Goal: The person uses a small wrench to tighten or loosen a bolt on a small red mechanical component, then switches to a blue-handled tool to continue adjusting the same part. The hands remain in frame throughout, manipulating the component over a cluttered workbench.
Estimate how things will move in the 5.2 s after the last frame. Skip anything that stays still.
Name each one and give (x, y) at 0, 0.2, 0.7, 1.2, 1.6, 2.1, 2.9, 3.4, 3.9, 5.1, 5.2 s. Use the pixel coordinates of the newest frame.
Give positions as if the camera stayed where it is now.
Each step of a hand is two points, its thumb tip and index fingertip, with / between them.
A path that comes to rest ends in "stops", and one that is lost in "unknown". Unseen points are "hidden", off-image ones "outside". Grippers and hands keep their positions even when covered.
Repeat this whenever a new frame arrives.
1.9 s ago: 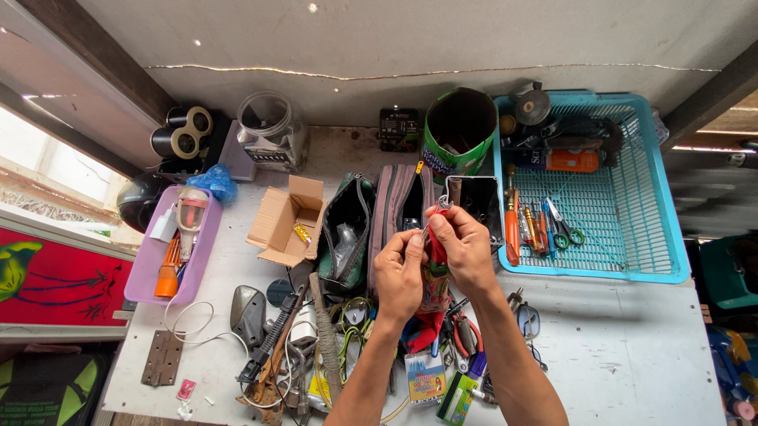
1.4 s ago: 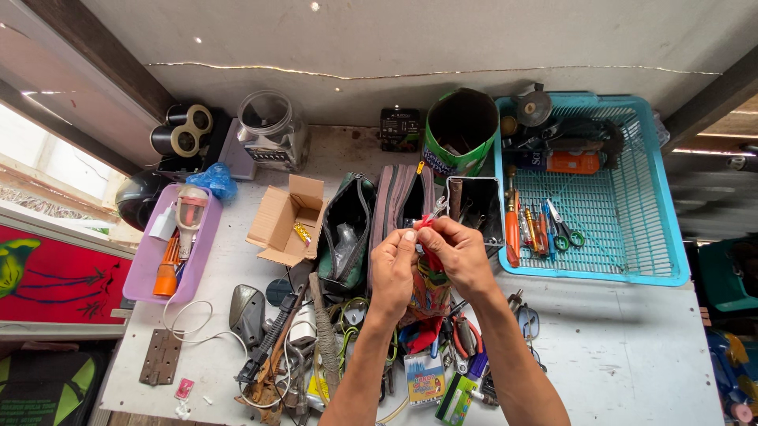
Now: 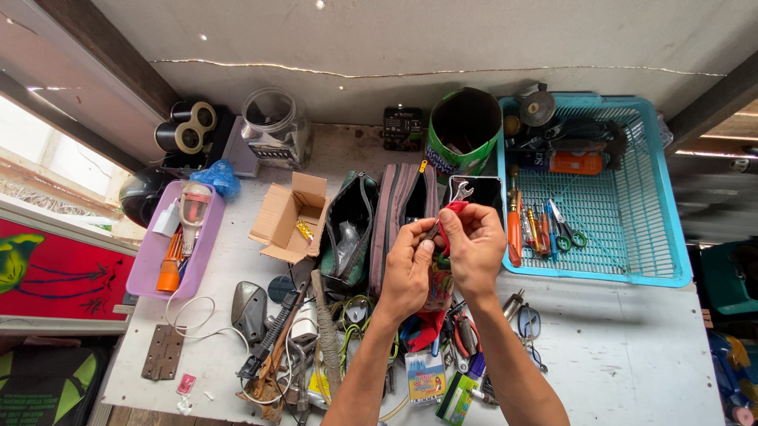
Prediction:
small silver combination wrench: (441, 221) (438, 217) (434, 216) (432, 217) (426, 219) (427, 217) (425, 217) (427, 217) stops
left hand: (429, 239)/(434, 222) (424, 238)/(431, 223) (420, 239)/(424, 223) (416, 236)/(416, 224) (411, 236)/(414, 227) (409, 235)/(412, 225) (411, 235)/(412, 222) (412, 236)/(414, 224) (414, 236)/(414, 224) (411, 236)/(420, 229) (410, 236)/(419, 229)
right hand: (448, 212)/(456, 211) (431, 224)/(439, 221) (432, 218)/(437, 209) (435, 211)/(437, 199) (423, 219)/(424, 206) (422, 222)/(425, 210) (422, 220)/(424, 208) (450, 204)/(452, 194) (428, 221)/(434, 212) (441, 219)/(436, 219) (437, 221)/(433, 222)

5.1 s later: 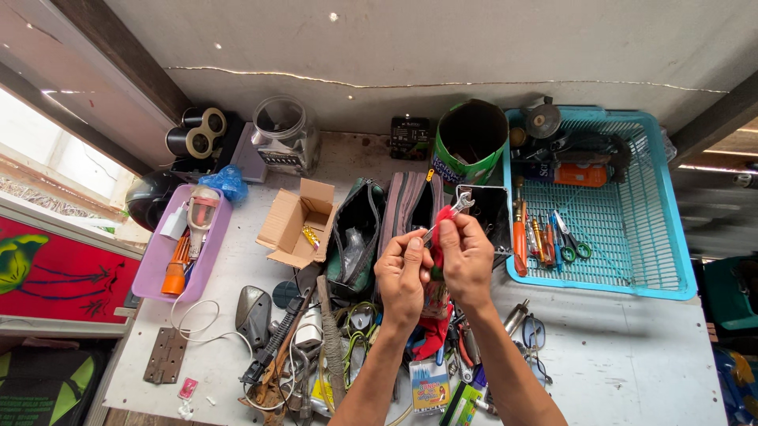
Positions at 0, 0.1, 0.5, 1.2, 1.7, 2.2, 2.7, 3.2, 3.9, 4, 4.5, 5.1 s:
small silver combination wrench: (438, 226) (438, 225) (440, 225) (441, 221) (437, 216) (433, 220) (422, 233) (416, 229) (428, 226) stops
left hand: (417, 241)/(426, 234) (416, 241)/(424, 235) (419, 242)/(427, 234) (430, 241)/(428, 226) (424, 234)/(434, 238) (419, 223)/(420, 215) (412, 217)/(416, 219) (395, 222)/(400, 221) (419, 240)/(425, 234) (421, 243)/(425, 238) (420, 244)/(425, 240) (427, 246)/(423, 236)
right hand: (447, 225)/(441, 225) (443, 228)/(438, 228) (439, 226)/(435, 231) (443, 218)/(435, 223) (438, 221)/(435, 217) (425, 231)/(428, 238) (421, 237)/(425, 251) (429, 227)/(432, 221) (429, 228)/(446, 202) (431, 222)/(444, 211) (445, 211)/(456, 218) (436, 218)/(433, 222)

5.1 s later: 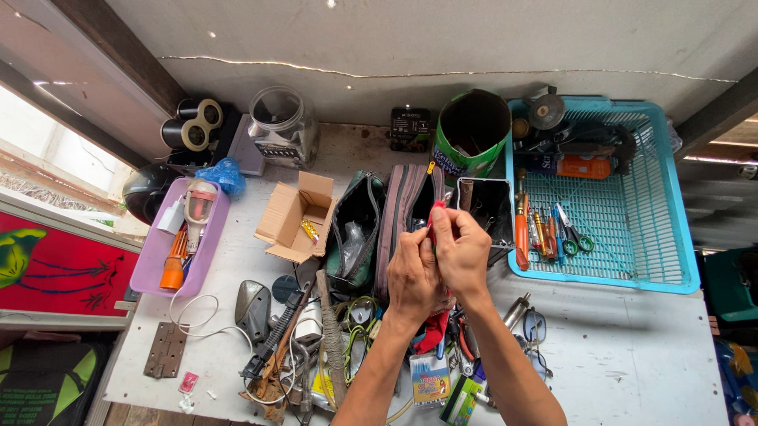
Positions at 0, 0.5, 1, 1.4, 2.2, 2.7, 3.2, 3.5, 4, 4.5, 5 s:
red patterned cloth: (439, 290) (440, 301) (439, 293) (441, 279) stops
left hand: (429, 240)/(424, 230) (428, 239)/(423, 229) (424, 238)/(418, 226) (428, 244)/(424, 231) (426, 242)/(423, 231) (423, 240)/(430, 240) (418, 243)/(423, 240) (413, 242)/(415, 241) (418, 245)/(424, 247) (415, 244)/(414, 241) (417, 246)/(418, 242)
right hand: (437, 212)/(435, 216) (429, 219)/(426, 227) (429, 217)/(426, 225) (449, 204)/(441, 215) (447, 205)/(444, 208) (447, 209)/(444, 209) (454, 202)/(450, 204) (455, 201)/(445, 215) (470, 197)/(453, 202) (448, 212)/(443, 212) (452, 202)/(446, 214)

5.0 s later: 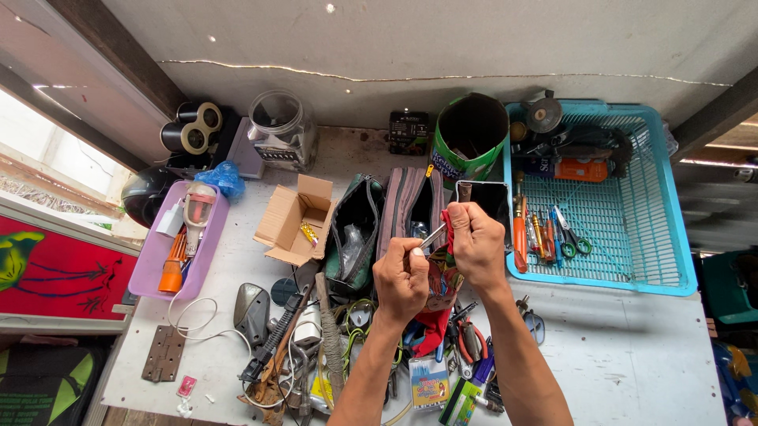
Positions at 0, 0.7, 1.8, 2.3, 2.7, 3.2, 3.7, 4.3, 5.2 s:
small silver combination wrench: (434, 234) (431, 232) (430, 234) (433, 224) (432, 218) (433, 215) (438, 222) (442, 227) (434, 224)
left hand: (417, 249)/(418, 245) (410, 245)/(414, 244) (413, 247)/(415, 246) (423, 239)/(430, 237) (419, 235)/(428, 231) (421, 231)/(423, 222) (432, 238)/(430, 226) (431, 245)/(431, 236) (426, 239)/(424, 230)
right hand: (452, 206)/(446, 218) (455, 215)/(445, 209) (447, 216)/(443, 211) (442, 221)/(445, 219) (439, 220)/(435, 218) (436, 219)/(428, 216) (453, 209)/(444, 208) (467, 199)/(460, 199) (437, 220)/(430, 216)

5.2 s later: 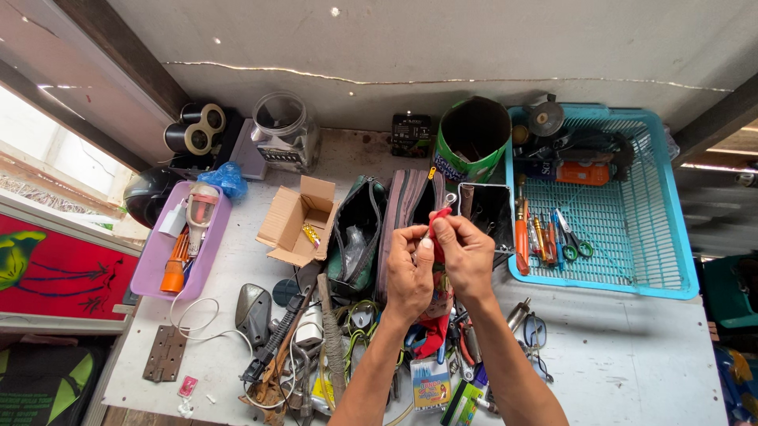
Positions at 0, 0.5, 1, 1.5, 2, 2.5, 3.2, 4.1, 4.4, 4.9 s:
small silver combination wrench: (435, 225) (436, 224) (440, 228) (443, 221) (447, 224) (447, 235) (446, 255) (449, 272) (447, 278) (441, 281)
red patterned cloth: (439, 284) (438, 279) (440, 284) (440, 286) (445, 286) (447, 295) (446, 304) (457, 310) (452, 314) (452, 317)
left hand: (427, 240)/(425, 231) (420, 239)/(425, 244) (427, 237)/(439, 248) (431, 236)/(434, 228) (436, 247)/(440, 236) (439, 261)/(438, 240) (433, 277)/(436, 267) (441, 295)/(440, 275) (438, 296)/(440, 282) (441, 304)/(435, 284)
right hand: (437, 221)/(431, 218) (452, 210)/(442, 205) (451, 214)/(437, 219) (442, 223)/(438, 219) (450, 222)/(442, 225) (445, 232)/(441, 236) (458, 240)/(444, 250) (460, 254)/(454, 255) (460, 256)/(450, 266) (446, 275)/(438, 263)

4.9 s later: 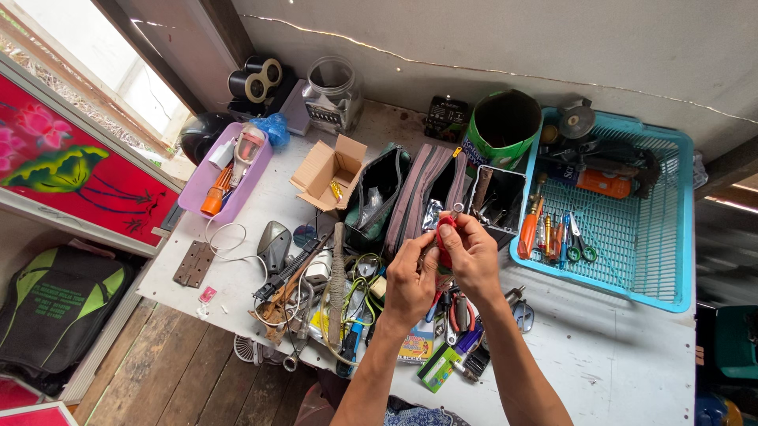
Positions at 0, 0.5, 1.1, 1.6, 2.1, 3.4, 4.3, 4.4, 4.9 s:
small silver combination wrench: (441, 232) (453, 234) (484, 238) (479, 238) (484, 227) (504, 199) hidden hidden hidden
red patterned cloth: (444, 267) (453, 263) (486, 281) (490, 292) (490, 286) (498, 281) (498, 302) stops
left hand: (436, 248)/(435, 231) (440, 245)/(446, 238) (483, 262)/(485, 246) (474, 258)/(474, 249) (478, 239)/(484, 236) (500, 211)/(495, 203) (445, 298)/(433, 277) (443, 308)/(425, 276) (435, 309)/(425, 279)
right hand: (447, 229)/(441, 219) (456, 236)/(456, 224) (483, 243)/(484, 226) (478, 247)/(470, 243) (483, 229)/(478, 232) (499, 223)/(498, 214) (448, 283)/(442, 277) (447, 284)/(440, 278) (442, 285)/(438, 280)

